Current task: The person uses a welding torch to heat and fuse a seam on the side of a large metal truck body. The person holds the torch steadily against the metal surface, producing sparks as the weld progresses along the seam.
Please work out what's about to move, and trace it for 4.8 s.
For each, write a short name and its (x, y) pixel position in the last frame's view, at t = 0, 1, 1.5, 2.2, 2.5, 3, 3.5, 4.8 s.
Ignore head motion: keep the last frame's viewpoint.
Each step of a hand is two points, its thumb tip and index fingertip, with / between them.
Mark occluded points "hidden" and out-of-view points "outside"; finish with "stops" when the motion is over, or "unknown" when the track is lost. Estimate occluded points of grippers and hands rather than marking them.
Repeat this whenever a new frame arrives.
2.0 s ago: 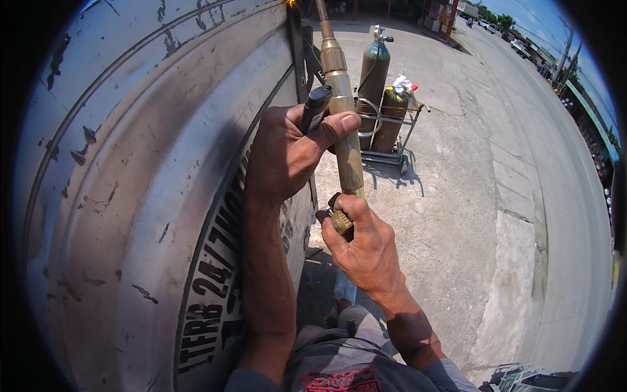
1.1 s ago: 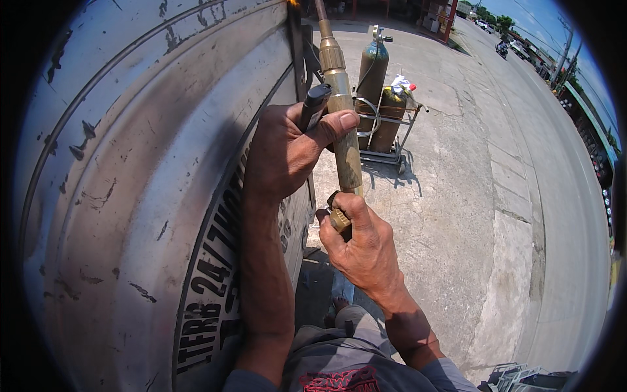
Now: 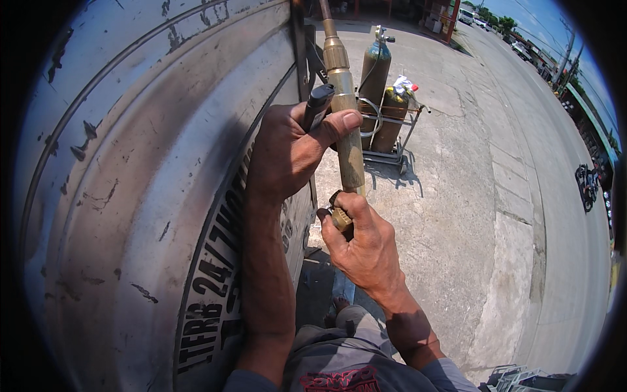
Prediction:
brass gas welding torch: (347, 128) (348, 126) (348, 127) (348, 126) (348, 126) (349, 126) (345, 124) (344, 115)
left hand: (358, 116)/(349, 120) (360, 114)/(352, 116) (360, 114)/(353, 116) (359, 115)/(353, 113) (359, 115)/(352, 114) (361, 115)/(355, 116) (354, 110)/(348, 111) (350, 103)/(343, 98)
right hand: (323, 223)/(335, 198) (328, 219)/(341, 199) (329, 219)/(341, 200) (328, 219)/(339, 199) (327, 220)/(337, 196) (332, 221)/(342, 201) (323, 216)/(337, 191) (320, 203)/(336, 186)

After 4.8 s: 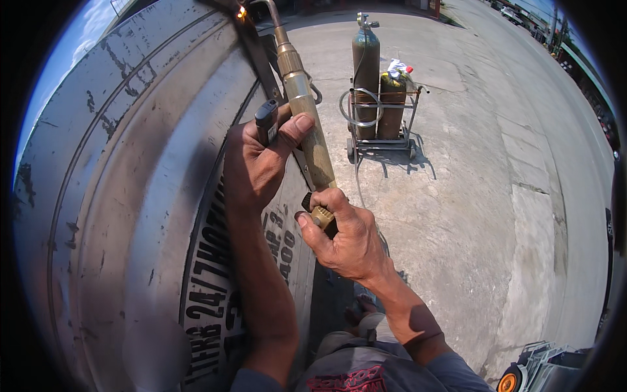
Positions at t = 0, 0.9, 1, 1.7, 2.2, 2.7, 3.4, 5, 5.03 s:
black lighter: (266, 120) (260, 135) (261, 135) (262, 145) (262, 147) (259, 148) (264, 146) stops
left hand: (310, 115)/(307, 109) (307, 126)/(298, 102) (307, 126)/(298, 101) (305, 134)/(297, 111) stops
right hand: (301, 220)/(314, 202) (299, 220)/(316, 201) (299, 222)/(315, 202) (301, 236)/(311, 213) stops

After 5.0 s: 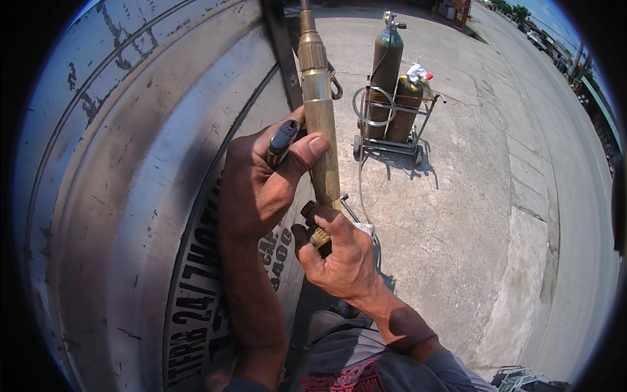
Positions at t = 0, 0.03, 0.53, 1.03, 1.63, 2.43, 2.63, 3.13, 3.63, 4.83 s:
left hand: (325, 135)/(315, 108) (325, 134)/(316, 107) (325, 133)/(316, 106) (324, 133)/(318, 108) (324, 133)/(319, 111) (326, 135)/(320, 111) (324, 137)/(319, 111) (327, 137)/(319, 112) (327, 138)/(323, 118) (326, 137)/(322, 117)

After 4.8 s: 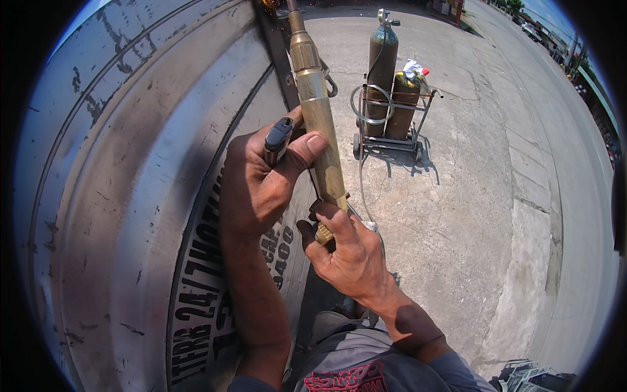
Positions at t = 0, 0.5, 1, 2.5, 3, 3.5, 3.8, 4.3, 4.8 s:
left hand: (322, 133)/(319, 115) (325, 132)/(316, 108) (325, 138)/(315, 113) (323, 129)/(306, 102) (323, 133)/(305, 106) (324, 130)/(306, 102) (324, 134)/(307, 104) stops
right hand: (314, 243)/(318, 210) (316, 240)/(317, 196) (307, 242)/(315, 207) (302, 236)/(327, 198) (304, 237)/(322, 203) (305, 238)/(345, 180) (302, 239)/(331, 190) (304, 240)/(332, 200) (305, 239)/(322, 215)

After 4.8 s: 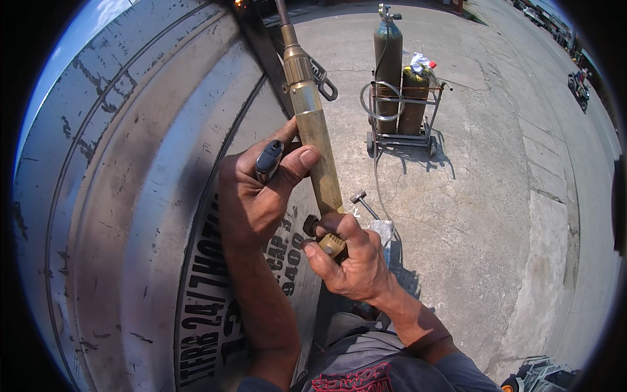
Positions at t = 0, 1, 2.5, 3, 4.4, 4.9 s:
black lighter: (268, 160) (269, 157) (277, 153) (283, 153) (291, 150) (294, 150)
right hand: (306, 249)/(322, 226) (312, 251)/(324, 224) (304, 237)/(318, 211) (308, 239)/(314, 208) (305, 233)/(318, 210) (304, 234)/(319, 212)

